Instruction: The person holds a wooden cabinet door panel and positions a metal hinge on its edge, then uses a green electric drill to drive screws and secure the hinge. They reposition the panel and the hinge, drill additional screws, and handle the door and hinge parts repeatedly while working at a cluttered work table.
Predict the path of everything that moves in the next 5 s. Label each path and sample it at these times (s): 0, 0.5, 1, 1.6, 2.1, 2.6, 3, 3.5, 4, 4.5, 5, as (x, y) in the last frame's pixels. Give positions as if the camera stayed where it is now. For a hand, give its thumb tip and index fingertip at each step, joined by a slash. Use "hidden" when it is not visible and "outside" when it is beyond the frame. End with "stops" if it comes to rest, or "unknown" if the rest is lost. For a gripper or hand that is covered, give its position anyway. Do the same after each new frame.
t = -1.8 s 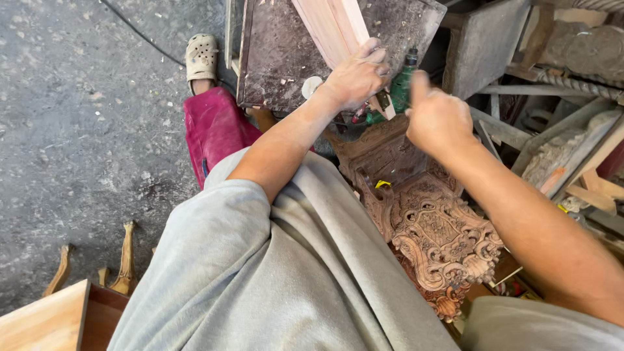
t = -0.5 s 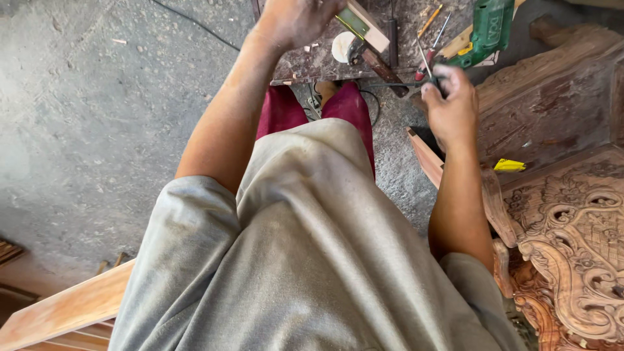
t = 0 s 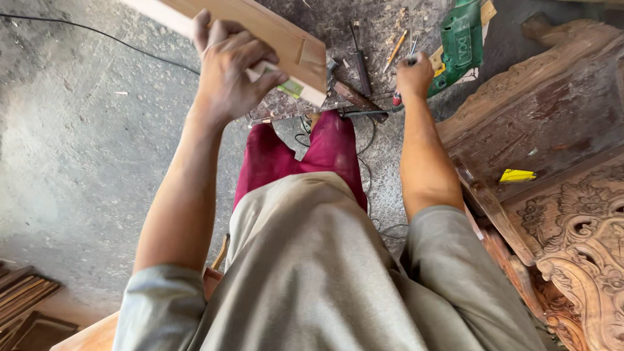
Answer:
wooden cabinet door panel: (249, 29) (241, 31) (279, 41) (311, 65) (316, 67) (330, 75) (330, 72) (324, 69) (317, 66) (218, 9) outside
black-handled screwdriver: (412, 57) (405, 57) (394, 57) (343, 44) (355, 41) (379, 79) (329, 123) (322, 116) hidden hidden hidden
brass hinge: (290, 88) (281, 98) (293, 75) (309, 60) (320, 62) (321, 66) (322, 69) (323, 67) (324, 64) (318, 65) hidden
left hand: (285, 77)/(272, 63) (280, 92)/(265, 78) (284, 83)/(287, 55) (309, 69)/(306, 46) (310, 59)/(321, 41) (312, 68)/(318, 47) (315, 58)/(321, 56) unknown

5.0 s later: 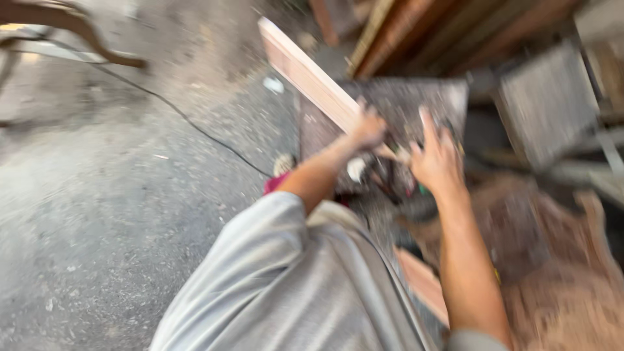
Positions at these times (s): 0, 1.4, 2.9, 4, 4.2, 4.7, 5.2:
wooden cabinet door panel: (317, 86) (324, 90) (350, 124) (351, 117) (348, 116) (342, 111) (335, 103)
black-handled screwdriver: hidden (406, 135) (416, 168) (404, 150) (406, 150) (410, 151) (414, 128)
brass hinge: hidden (392, 139) (398, 158) (408, 156) stops
left hand: (382, 134)/(380, 129) (391, 135)/(396, 134) (392, 161)/(398, 153) (393, 146)/(402, 148) (393, 146)/(406, 149) (392, 151)/(402, 149) (390, 146)/(396, 148)
right hand: (411, 147)/(425, 110) (411, 129)/(423, 88) (416, 154)/(420, 137) (413, 150)/(402, 125) (421, 148)/(429, 121) (418, 153)/(418, 144) (417, 147)/(417, 128)

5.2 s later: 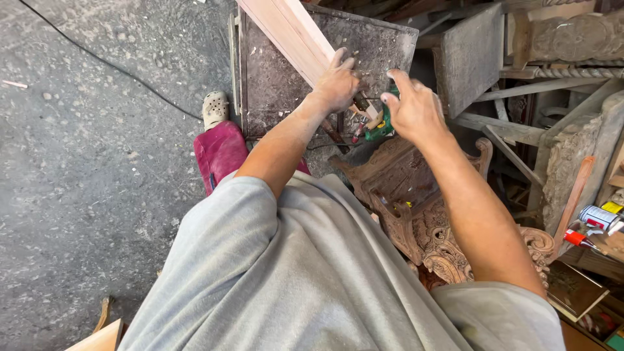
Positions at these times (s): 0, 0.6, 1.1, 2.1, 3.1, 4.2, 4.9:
wooden cabinet door panel: (291, 34) (273, 5) (273, 8) (275, 8) (290, 34) (297, 44) (284, 31)
black-handled screwdriver: (386, 77) (379, 96) (379, 104) (386, 116) (402, 99) (390, 103) (394, 117)
left hand: (348, 94)/(353, 96) (348, 99)/(360, 92) (348, 101)/(359, 93) (347, 99)/(359, 93) (347, 102)/(359, 98) (348, 102)/(362, 99) (337, 99)/(356, 87)
right hand: (387, 98)/(389, 77) (385, 110)/(385, 105) (388, 111)/(392, 108) (391, 103)/(396, 109) (396, 102)/(401, 100) (391, 114)/(393, 106) (390, 131)/(399, 123)

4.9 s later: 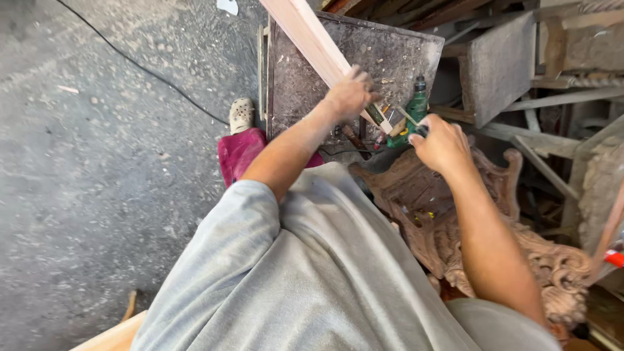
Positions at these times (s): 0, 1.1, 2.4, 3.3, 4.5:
wooden cabinet door panel: (310, 41) (318, 87) (287, 80) (307, 45) (272, 64)
black-handled screwdriver: (415, 125) (391, 143) (369, 130) stops
left hand: (358, 106)/(378, 95) (321, 56)/(309, 54) (277, 39)/(274, 38) (313, 34)/(294, 4) (252, 128)/(246, 93)
right hand: (412, 139)/(421, 130) (388, 137)/(385, 137) (379, 157)/(386, 150) (312, 259)/(312, 256) (423, 206)/(424, 202)

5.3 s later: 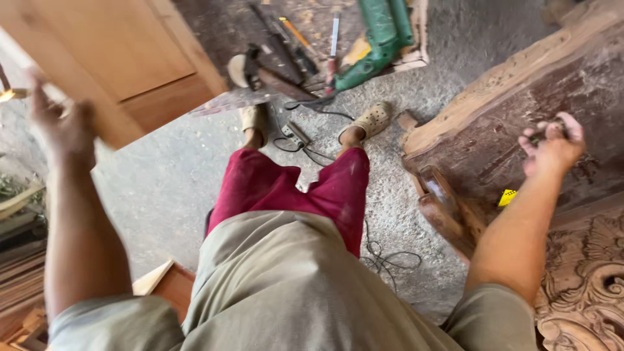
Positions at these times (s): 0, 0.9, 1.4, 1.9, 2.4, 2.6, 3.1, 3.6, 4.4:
wooden cabinet door panel: (102, 54) (113, 64) (101, 58) (106, 64) (112, 71) (120, 71) (121, 70) (123, 65) (125, 66)
brass hinge: (546, 132) (144, 82) (135, 88) (145, 94) (147, 95) (150, 95) (159, 96) (148, 90) (150, 96)
left hand: (84, 112)/(34, 77) (124, 81)/(106, 38) (137, 91)/(96, 36) (142, 96)/(94, 41) (141, 97)/(101, 44) (145, 96)/(112, 46) (147, 95)/(115, 47) (147, 90)/(119, 41) (141, 90)/(121, 45)
right hand: (550, 117)/(566, 104) (146, 84)/(143, 72) (140, 93)/(142, 82) (153, 97)/(152, 91) (156, 96)/(157, 90) (155, 98)/(158, 91) (169, 95)/(174, 84) (151, 94)/(154, 86) (157, 116)/(157, 94)

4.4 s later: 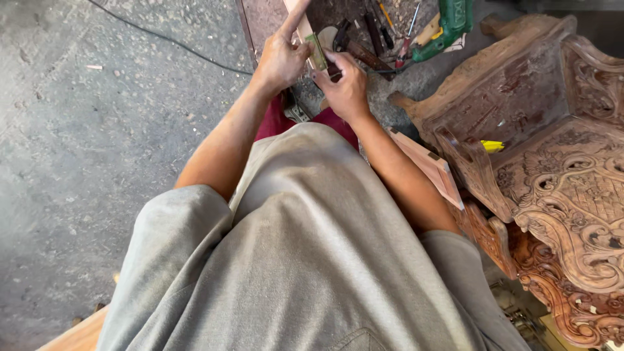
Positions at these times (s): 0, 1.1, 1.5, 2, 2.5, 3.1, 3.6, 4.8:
wooden cabinet door panel: (300, 21) (314, 38) (312, 27) (300, 13) (320, 42) (310, 24) (311, 21) (306, 16)
green electric drill: (452, 20) (452, 20) (456, 20) (461, 8) (502, 95) (437, 121) (433, 116) (426, 42)
brass hinge: (316, 52) (304, 62) (303, 61) (300, 60) (329, 48) (344, 46) (350, 46) (365, 43)
left hand: (307, 45)/(309, 1) (296, 56)/(300, 45) (291, 55)/(298, 45) (291, 56)/(296, 44) (327, 52)/(324, 27) (342, 51)/(338, 25) (347, 50)/(343, 25) (364, 47)/(365, 5)
right hand: (312, 72)/(323, 50) (342, 81)/(346, 58) (441, 29)/(439, 37) (450, 16)/(446, 17) (479, 146)/(480, 123) (446, 173)/(467, 139) (439, 173)/(463, 137) (464, 105)/outside

